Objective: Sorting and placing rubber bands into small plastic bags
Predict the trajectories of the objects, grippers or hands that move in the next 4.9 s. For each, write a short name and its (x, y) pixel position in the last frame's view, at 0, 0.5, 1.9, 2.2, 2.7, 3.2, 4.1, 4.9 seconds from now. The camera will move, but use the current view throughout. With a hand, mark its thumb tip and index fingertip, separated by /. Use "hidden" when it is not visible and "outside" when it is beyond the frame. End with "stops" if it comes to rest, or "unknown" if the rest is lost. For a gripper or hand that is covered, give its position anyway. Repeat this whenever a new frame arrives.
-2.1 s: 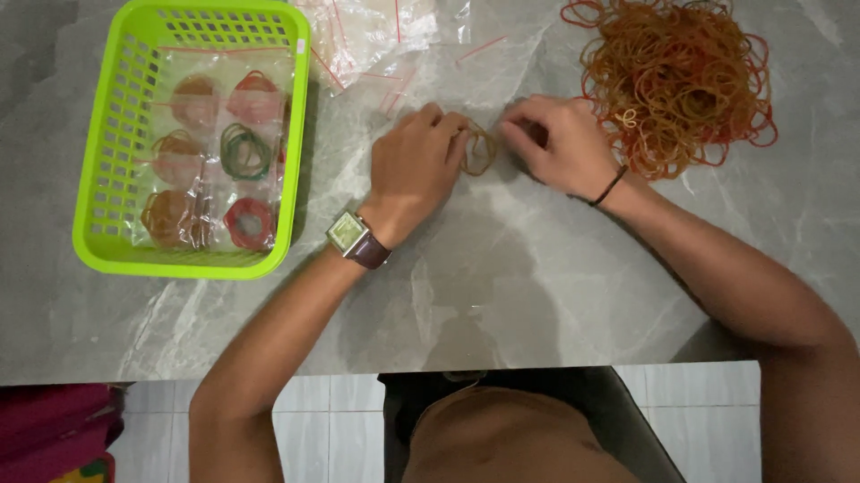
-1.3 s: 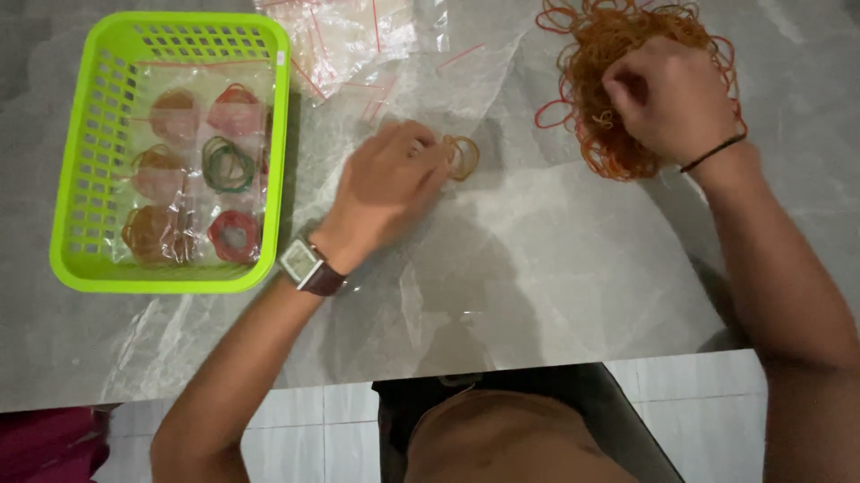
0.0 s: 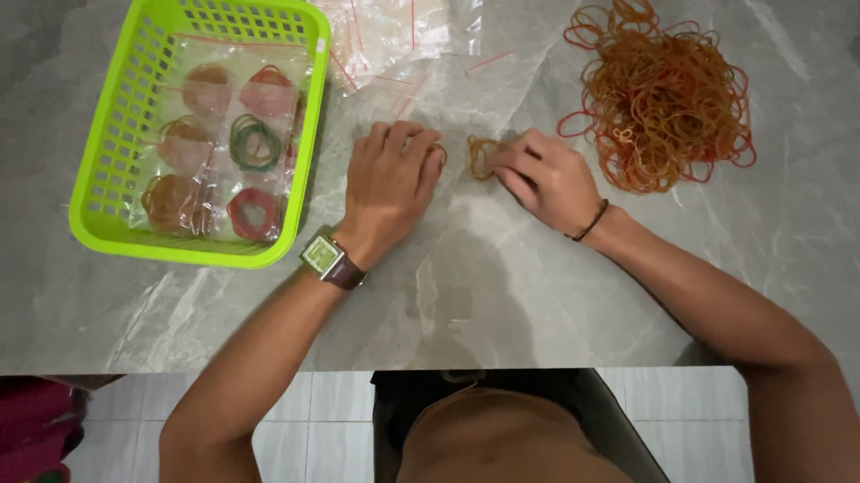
tan rubber band: hidden hidden (620, 87) (517, 129) (487, 155) hidden hidden hidden
tan rubber band: hidden hidden hidden hidden hidden hidden (663, 67) (492, 154)
left hand: (441, 152)/(438, 138) (441, 151)/(437, 143) (459, 178)/(462, 169) (459, 179)/(461, 174) (459, 180)/(456, 174) (457, 182)/(465, 169) (454, 177)/(457, 169) (460, 180)/(456, 171)
right hand: (497, 164)/(495, 161) (515, 154)/(507, 149) (625, 86)/(628, 77) (525, 140)/(530, 139) (523, 156)/(513, 146) (568, 130)/(551, 121) (676, 68)/(692, 70) (509, 163)/(509, 158)

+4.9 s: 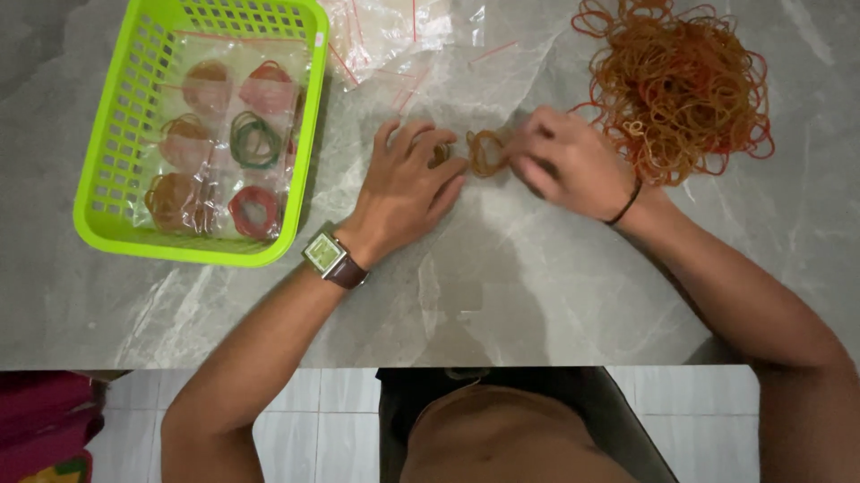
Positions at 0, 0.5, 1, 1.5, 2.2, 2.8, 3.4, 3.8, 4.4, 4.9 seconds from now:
tan rubber band: hidden hidden hidden hidden (552, 123) (491, 152) hidden hidden hidden hidden
left hand: (462, 177)/(458, 168) (465, 181)/(469, 158) (459, 181)/(468, 157) (459, 179)/(466, 156) (461, 179)/(465, 159) (462, 178)/(462, 163) (450, 161)/(451, 150) (437, 151)/(441, 127) (438, 148)/(442, 129) (420, 141)/(429, 116)
right hand: (512, 160)/(512, 154) (520, 151)/(509, 142) (592, 109)/(576, 95) (666, 69)/(674, 66) (560, 116)/(559, 117) (526, 146)/(520, 140) (528, 145)/(517, 138) (635, 78)/(638, 72) (623, 94)/(617, 87) (633, 72)/(635, 65)

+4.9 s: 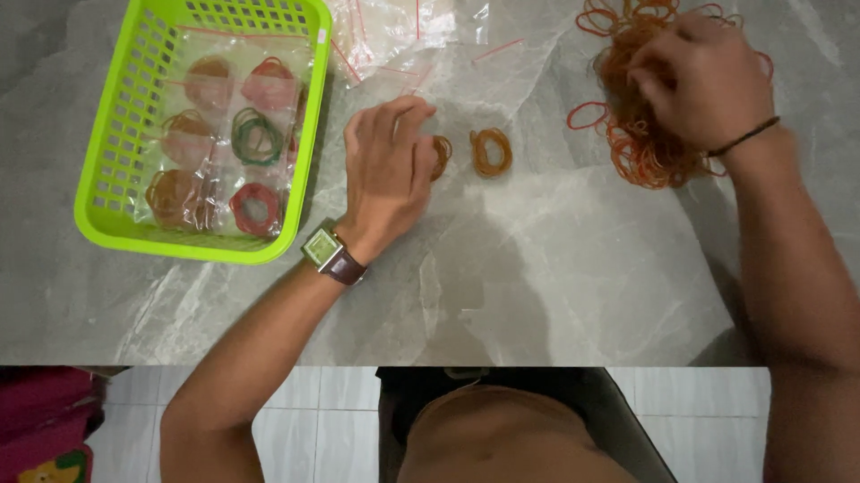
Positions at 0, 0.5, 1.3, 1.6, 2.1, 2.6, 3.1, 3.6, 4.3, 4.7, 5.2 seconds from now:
tan rubber band: (629, 72) (636, 58) (563, 136) (491, 151) (490, 155) hidden hidden hidden hidden hidden hidden
red rubber band: (586, 115) (586, 115) (586, 115) (586, 115) (586, 115) (586, 115) (586, 115) (582, 117) (557, 114) (529, 190) (460, 213)
left hand: (423, 139)/(432, 114) (420, 138)/(430, 113) (421, 139)/(428, 114) (434, 144)/(431, 119) (433, 143)/(434, 118) (447, 168)/(462, 131) (440, 160)/(449, 128) (445, 168)/(445, 126) (442, 156)/(442, 121) (441, 150)/(442, 120) (431, 141)/(437, 121)
right hand: (639, 72)/(641, 65) (650, 62)/(647, 58) (568, 119)/(565, 115) (501, 140)/(499, 135) (501, 118)/(494, 116) (470, 176)/(466, 148) (478, 178)/(476, 163) (583, 110)/(590, 105) (579, 104)/(575, 104) (533, 185)/(542, 178) (474, 180)/(478, 174)

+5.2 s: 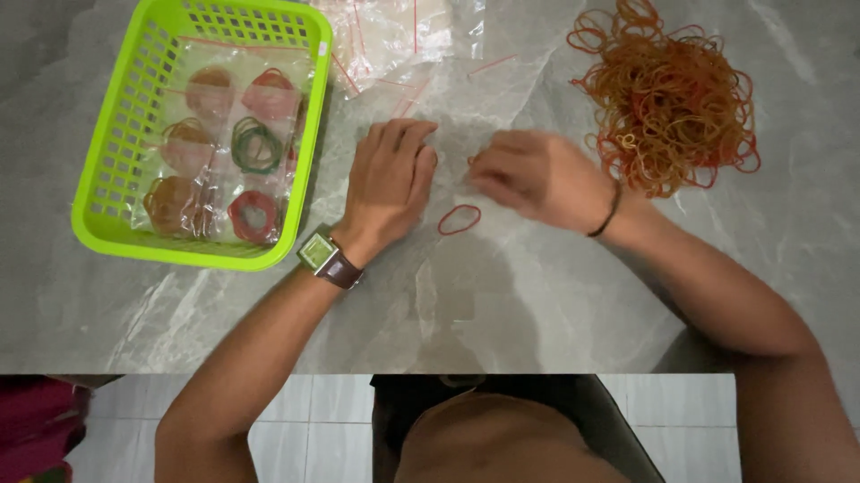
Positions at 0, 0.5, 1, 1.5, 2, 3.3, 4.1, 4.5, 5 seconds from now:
red rubber band: hidden (578, 79) (502, 146) (451, 218) stops
red rubber band: hidden hidden hidden hidden (575, 41) (479, 157) (449, 218) (450, 215) (458, 209)
right hand: (471, 186)/(475, 180) (580, 85)/(585, 73) (513, 130)/(510, 136) (468, 221)/(472, 222) (588, 57)/(576, 43) (487, 164)/(503, 159) (454, 235)/(453, 211) (450, 212)/(457, 216) (487, 209)/(488, 168)

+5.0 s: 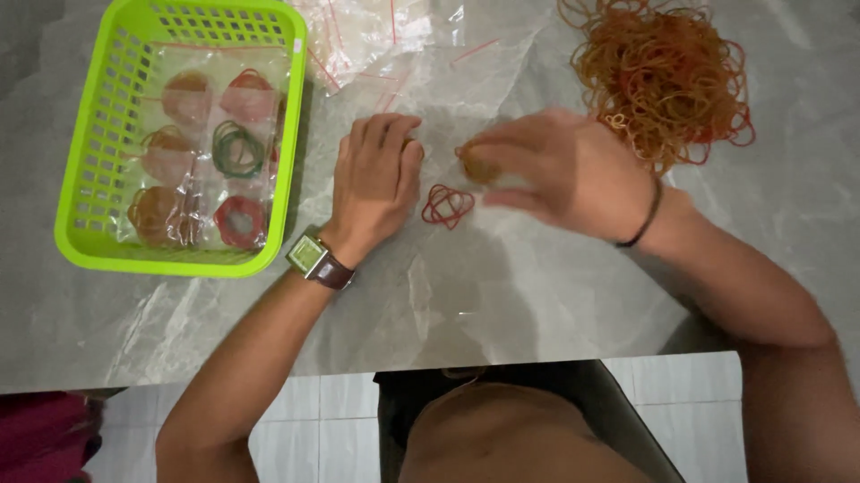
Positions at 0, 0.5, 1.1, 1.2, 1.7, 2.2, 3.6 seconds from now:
red rubber band: hidden hidden (670, 62) (614, 94) (449, 200) (450, 199) hidden
left hand: (414, 147)/(418, 126) (416, 145)/(417, 122) (416, 145)/(417, 121) (414, 144)/(419, 120) (408, 139)/(416, 123) (432, 152)/(438, 139) (423, 148)/(433, 132)
right hand: (475, 200)/(473, 158) (652, 79)/(660, 77) (666, 46)/(673, 49) (625, 75)/(618, 94) (483, 206)/(463, 207) (622, 95)/(620, 91) (479, 205)/(477, 205)

